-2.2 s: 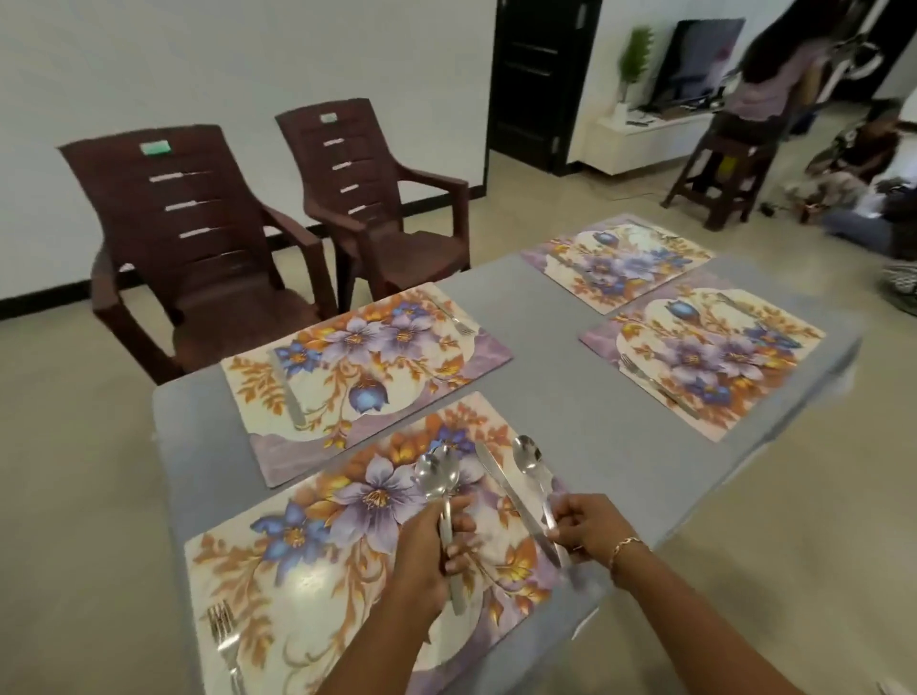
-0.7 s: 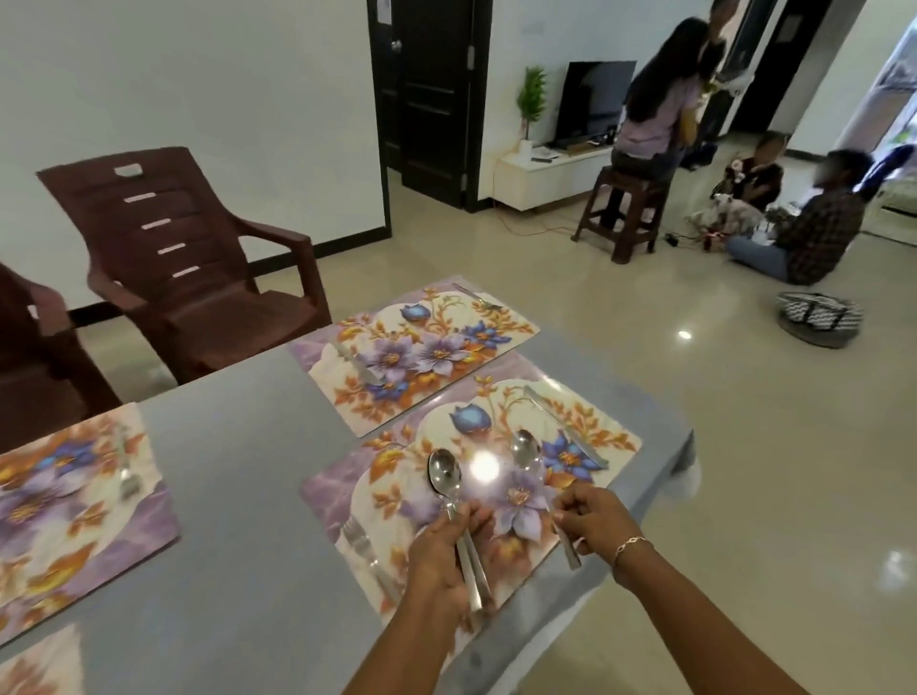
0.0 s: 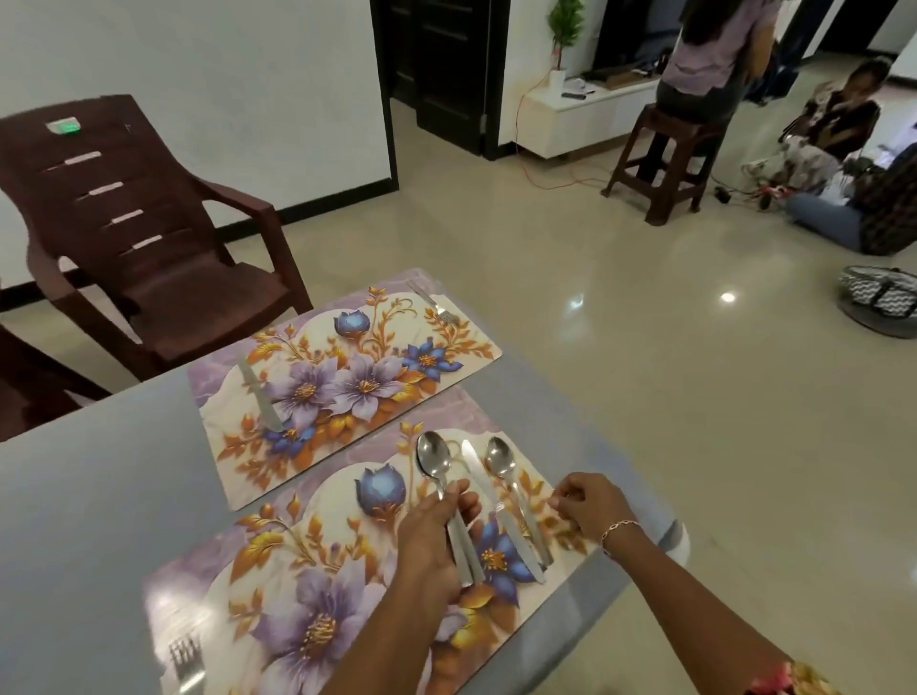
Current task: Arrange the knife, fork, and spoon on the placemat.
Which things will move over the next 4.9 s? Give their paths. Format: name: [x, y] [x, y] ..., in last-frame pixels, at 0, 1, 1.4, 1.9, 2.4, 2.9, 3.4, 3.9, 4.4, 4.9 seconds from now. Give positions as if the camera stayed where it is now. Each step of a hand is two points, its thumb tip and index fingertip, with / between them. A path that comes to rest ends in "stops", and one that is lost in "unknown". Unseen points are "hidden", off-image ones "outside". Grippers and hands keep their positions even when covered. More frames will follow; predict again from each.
steel spoon: [449, 499] [674, 274] [601, 206] [508, 156] [395, 168] [284, 227] [212, 308] [222, 392] [222, 392] hidden
steel spoon: [446, 499] [679, 269] [605, 201] [506, 157] [406, 181] [312, 226] [284, 282] [260, 355] [37, 419] outside
left hand: [458, 487]/[470, 489] [680, 267]/[691, 267] [597, 203]/[606, 201] [497, 167]/[501, 166] [393, 193]/[395, 188] [299, 238]/[306, 234] [275, 296]/[266, 283] [251, 370]/[239, 359] [22, 439]/[7, 439] outside
right hand: [550, 501]/[556, 505] [680, 293]/[685, 291] [609, 221]/[618, 211] [517, 168]/[522, 160] [405, 179]/[408, 169] [300, 231]/[299, 221] [222, 303]/[213, 286] [207, 379]/[212, 375] [60, 413]/[52, 403] outside

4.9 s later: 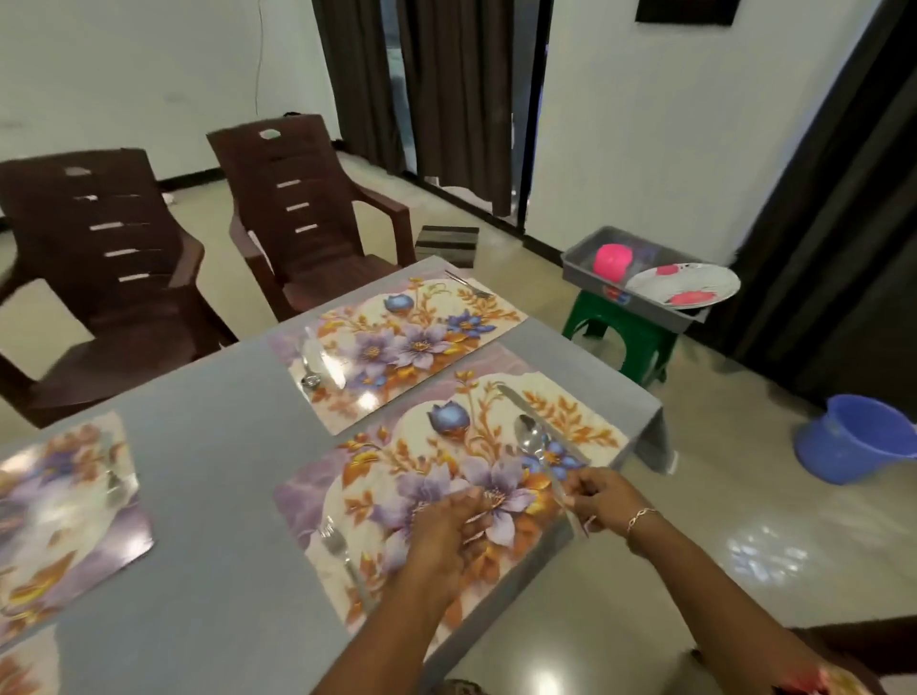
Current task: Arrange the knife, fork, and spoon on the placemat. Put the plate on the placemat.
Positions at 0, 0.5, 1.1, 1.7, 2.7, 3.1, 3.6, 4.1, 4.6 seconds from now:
steel spoon: [550, 470] [566, 414] [551, 397] stops
white plate with pink flowers: [683, 285] [683, 285] [683, 285] [683, 285] [685, 282] [680, 305] [704, 297] [708, 231] [724, 206]
left hand: [477, 501]/[492, 498] [525, 392]/[532, 385] [603, 326]/[616, 325] [706, 262]/[715, 261] [645, 271]/[642, 280] [638, 298]/[627, 304] [656, 291]/[649, 295] [663, 233]/[665, 225] [694, 237]/[699, 229]
right hand: [572, 506]/[575, 507] [587, 434]/[587, 426] [650, 363]/[665, 359] [765, 291]/[777, 289] [740, 270]/[741, 266] [720, 281]/[726, 285] [750, 273]/[748, 273] [755, 213]/[750, 215] [718, 191]/[705, 195]

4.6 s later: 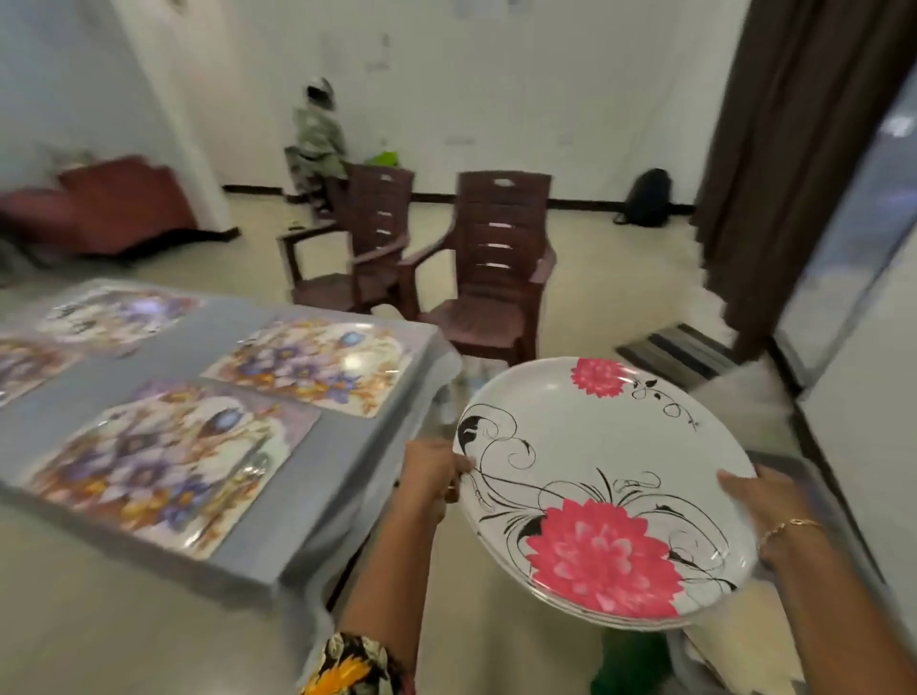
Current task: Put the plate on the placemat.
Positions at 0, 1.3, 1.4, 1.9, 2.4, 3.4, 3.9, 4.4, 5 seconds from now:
white plate with pink flowers: [605, 487] [147, 437] [144, 433] [155, 435] [144, 433] [0, 405] outside outside outside
left hand: [473, 470]/[471, 462] [47, 500]/[35, 490] [46, 496]/[32, 484] [66, 473]/[71, 470] [63, 460]/[62, 457] outside outside outside outside
right hand: [717, 481]/[714, 474] [258, 398]/[272, 397] [254, 398]/[269, 395] [262, 421]/[272, 413] [256, 420]/[257, 416] [138, 365]/[146, 365] [1, 367]/[16, 367] [14, 338]/[35, 343] [36, 330]/[52, 334]

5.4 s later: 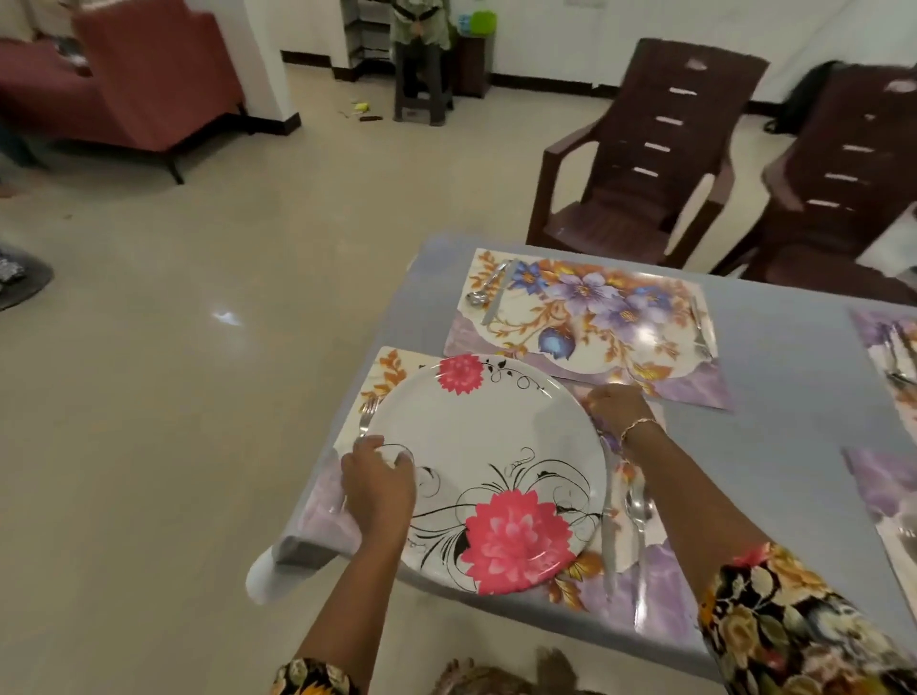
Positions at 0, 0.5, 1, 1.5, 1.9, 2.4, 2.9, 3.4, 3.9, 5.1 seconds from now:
white plate with pink flowers: [484, 473] [574, 419] stops
left hand: [398, 451]/[378, 438] [705, 491]/[695, 474] outside outside outside outside outside outside outside outside
right hand: [596, 409]/[587, 408] [861, 548]/[851, 528] outside outside outside outside outside outside outside outside

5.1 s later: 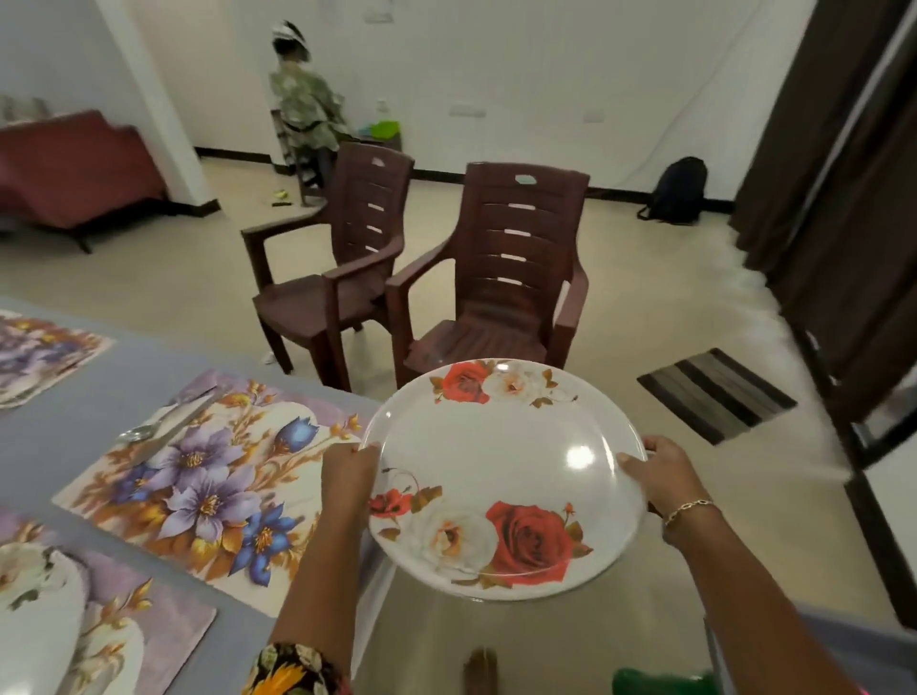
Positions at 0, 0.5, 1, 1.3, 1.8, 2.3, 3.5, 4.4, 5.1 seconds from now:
white plate with red roses: [503, 477] [396, 370] [325, 388] [305, 425] [294, 466] [290, 460] [160, 330] [27, 371] [29, 383]
white plate with red roses: [503, 483] [394, 364] [328, 377] [311, 409] [299, 449] [295, 442] [244, 434] stops
left hand: [371, 442]/[366, 452] [280, 358]/[282, 368] [239, 427]/[231, 441] [258, 474]/[255, 495] [271, 523]/[266, 548] [264, 517]/[253, 539] [102, 350]/[118, 333] outside outside
right hand: [616, 453]/[623, 440] [454, 326]/[459, 318] [352, 315]/[346, 315] [324, 339]/[315, 341] [308, 376]/[298, 378] [292, 376]/[283, 361] [181, 265]/[167, 259] [38, 302]/[25, 309] [22, 313]/[10, 319]

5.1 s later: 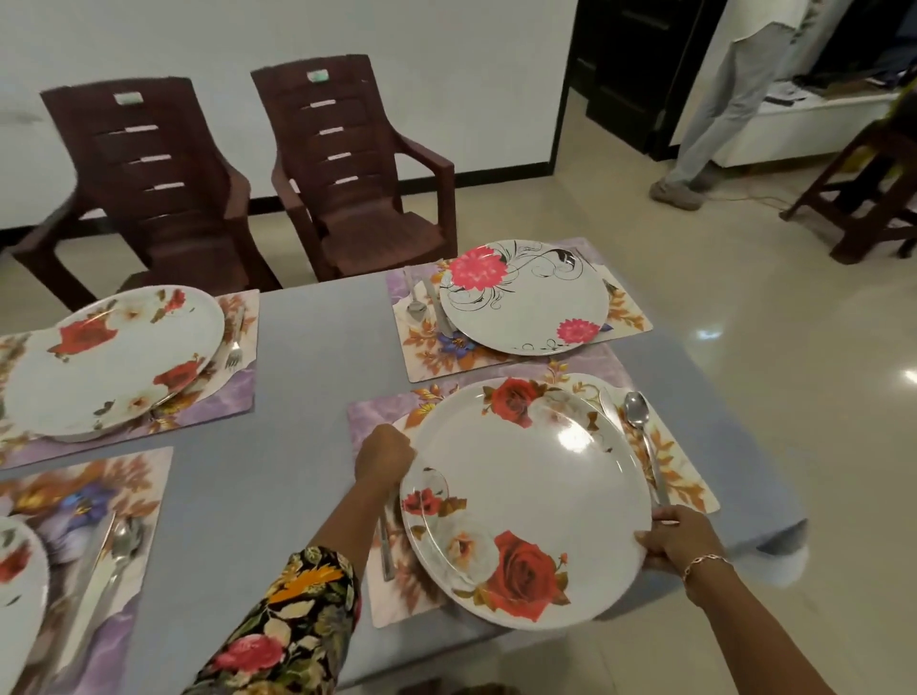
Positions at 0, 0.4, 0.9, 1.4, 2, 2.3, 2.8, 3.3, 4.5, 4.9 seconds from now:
white plate with red roses: [524, 502] [527, 498] [525, 509] [525, 509] [525, 509] [525, 509] [525, 509] [525, 509] [512, 484] [512, 483]
floral placemat: [527, 480] [527, 480] [529, 470] [527, 475] [540, 499] [542, 500] [539, 507] [534, 503] [540, 498] [540, 498]
left hand: [404, 452]/[401, 451] [392, 488]/[394, 486] [453, 584]/[426, 550] [515, 653]/[418, 549] outside/[429, 587] [546, 694]/[430, 590] outside/[416, 590] outside/[425, 591] [502, 622]/[448, 577] [502, 615]/[441, 572]
right hand: [638, 541]/[646, 523] [640, 480]/[637, 470] [691, 532]/[674, 505] [690, 575]/[675, 486] [686, 596]/[712, 577] [676, 586]/[697, 558] [710, 618]/[678, 507] [672, 583]/[690, 565] [620, 558]/[600, 535] [624, 553]/[611, 518]

